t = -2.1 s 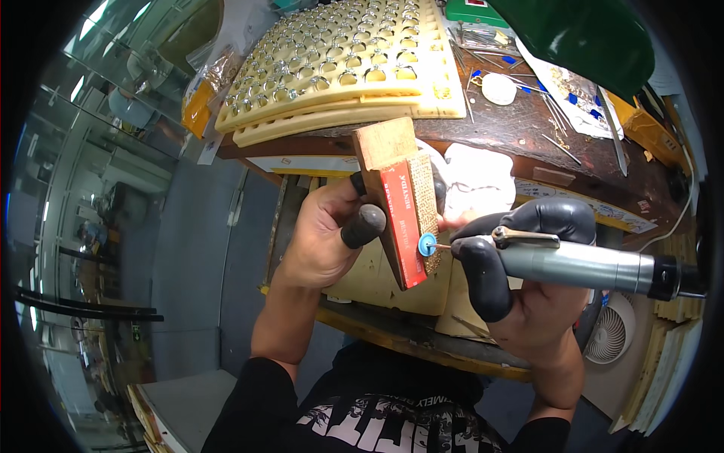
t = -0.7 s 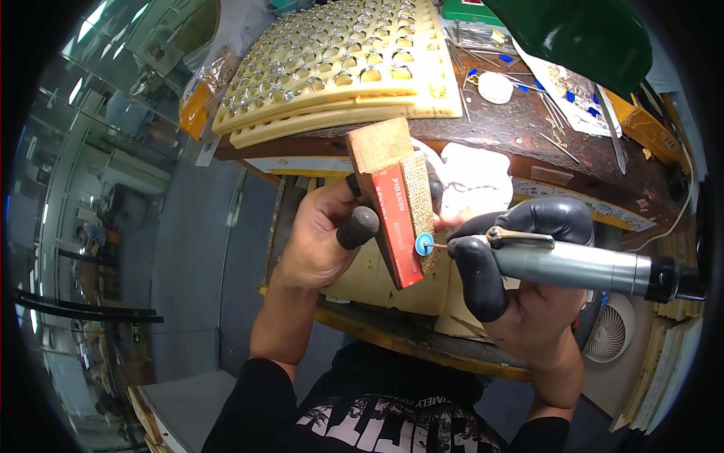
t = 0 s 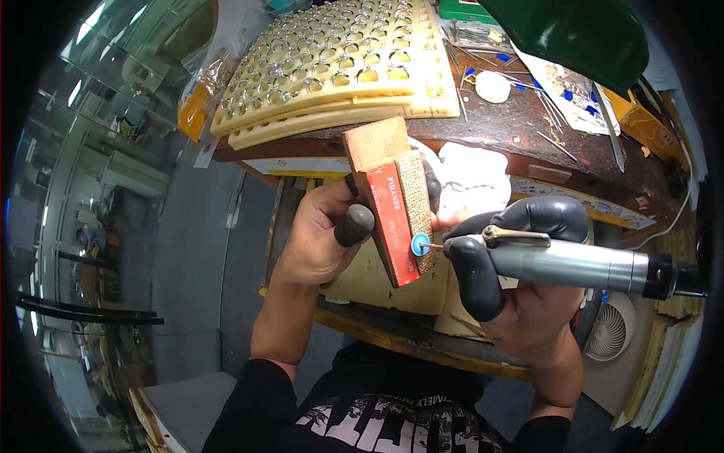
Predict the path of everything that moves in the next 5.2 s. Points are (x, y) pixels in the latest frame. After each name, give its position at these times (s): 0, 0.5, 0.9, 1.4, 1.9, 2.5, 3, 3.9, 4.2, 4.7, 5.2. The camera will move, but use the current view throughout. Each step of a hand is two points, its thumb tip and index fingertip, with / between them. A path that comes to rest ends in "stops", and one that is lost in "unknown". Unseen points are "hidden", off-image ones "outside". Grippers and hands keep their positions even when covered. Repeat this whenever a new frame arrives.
left hand: (347, 222)/(401, 173) (350, 223)/(400, 175) (350, 222)/(398, 173) (354, 222)/(395, 169) (363, 217)/(399, 179) (353, 225)/(399, 173) stops

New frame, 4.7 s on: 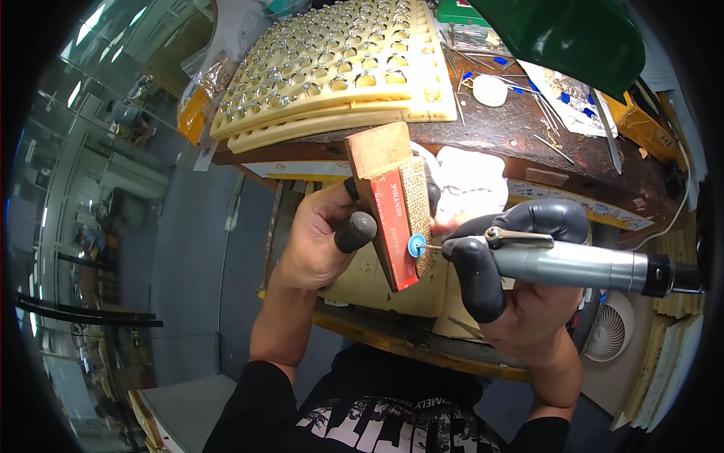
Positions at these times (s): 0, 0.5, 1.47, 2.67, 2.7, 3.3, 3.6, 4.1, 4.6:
left hand: (354, 231)/(395, 177) (350, 230)/(395, 176) (349, 231)/(397, 174) (357, 229)/(396, 176) (360, 227)/(398, 179) (354, 233)/(396, 172) (361, 225)/(401, 181) (370, 226)/(399, 179) (372, 229)/(400, 181)

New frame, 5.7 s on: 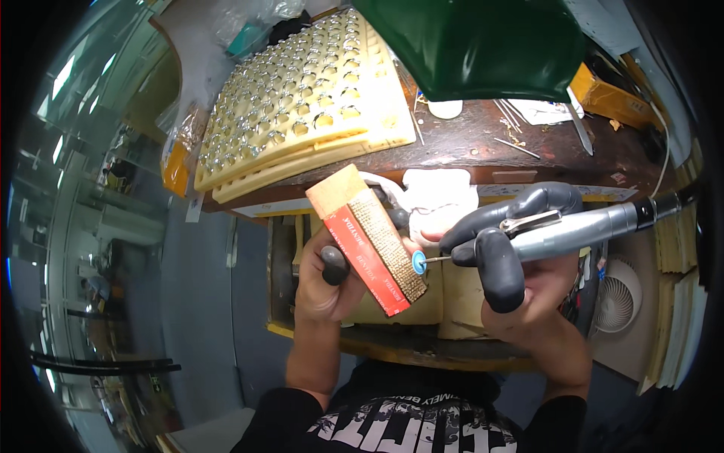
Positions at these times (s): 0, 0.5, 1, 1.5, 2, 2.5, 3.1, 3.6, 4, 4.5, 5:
abrasive stone block with red and gold sleeve: (368, 240) (353, 237) (345, 242) (342, 237) (337, 224) (344, 216) (349, 202) (355, 199) stops
silver rotary handpiece with blue polishing wheel: (566, 232) (556, 231) (548, 230) (523, 220) (518, 238) (522, 229) (522, 220) stops
left hand: (315, 258)/(365, 196) (334, 271)/(353, 189) (327, 286)/(347, 199) (300, 266)/(328, 195) (316, 259)/(337, 179) (325, 258)/(353, 173) (318, 233)/(362, 165) (330, 228)/(368, 168) stops
right hand: (469, 252)/(488, 208) (456, 248)/(481, 216) (438, 253)/(431, 218) (403, 231)/(397, 206) (411, 237)/(416, 227) (422, 228)/(415, 217) (423, 214)/(418, 208) (424, 215)/(417, 216) (421, 216)/(422, 220) (420, 212)/(429, 222) (417, 211)/(422, 220)

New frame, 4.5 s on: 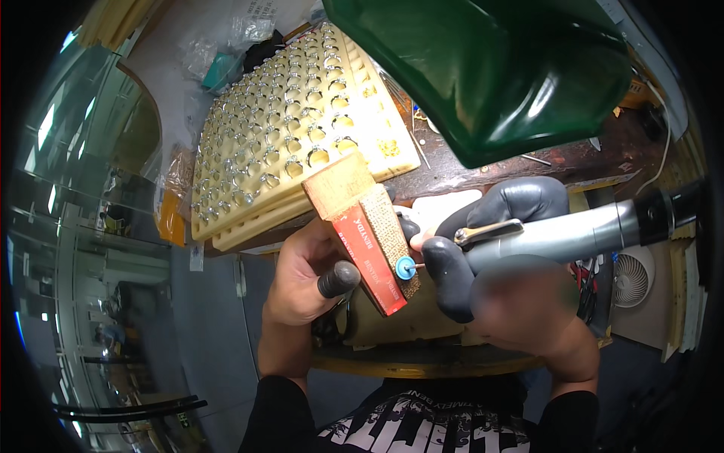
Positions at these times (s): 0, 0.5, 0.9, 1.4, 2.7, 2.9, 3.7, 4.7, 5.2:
left hand: (349, 277)/(375, 199) (348, 280)/(373, 198) (349, 280)/(373, 199) (351, 280)/(373, 197) (349, 280)/(379, 203) (348, 286)/(372, 200) (345, 292)/(367, 206) stops
right hand: (438, 246)/(449, 254) (435, 245)/(441, 253) (435, 248)/(436, 253) (430, 250)/(437, 255) (445, 255)/(462, 242) (441, 256)/(465, 238) (434, 260)/(450, 252) (432, 256)/(453, 255) (434, 253)/(453, 255)

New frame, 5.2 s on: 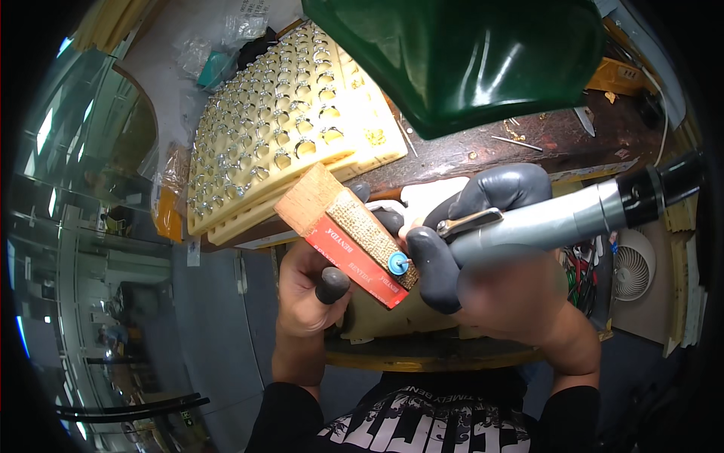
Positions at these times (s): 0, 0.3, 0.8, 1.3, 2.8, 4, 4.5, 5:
right hand: (419, 240)/(438, 241) (418, 241)/(437, 242) (414, 246)/(436, 246) (411, 247)/(435, 241) (430, 246)/(434, 223) (421, 250)/(429, 233) (422, 248)/(429, 248) (424, 247)/(418, 248)

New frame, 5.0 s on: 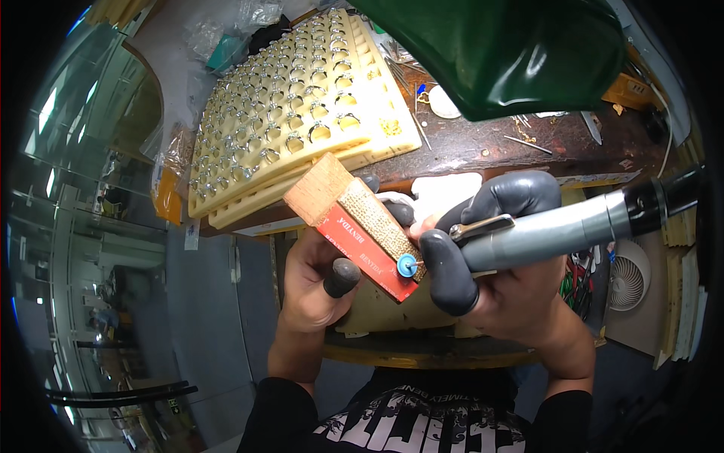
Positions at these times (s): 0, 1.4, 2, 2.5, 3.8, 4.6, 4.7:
abrasive stone block with red and gold sleeve: (356, 228) (358, 227) (360, 252) stops
silver rotary handpiece with blue polishing wheel: (536, 234) (539, 237) (543, 252) (542, 260) stops
left hand: (346, 272)/(365, 186) (348, 275)/(365, 185) (345, 290)/(355, 209) (346, 292)/(356, 214) stops
right hand: (435, 238)/(430, 239) (436, 243)/(438, 235) (433, 256)/(427, 235) (427, 270)/(422, 246) (415, 270)/(421, 267) (419, 270)/(425, 258) (418, 267)/(426, 257)

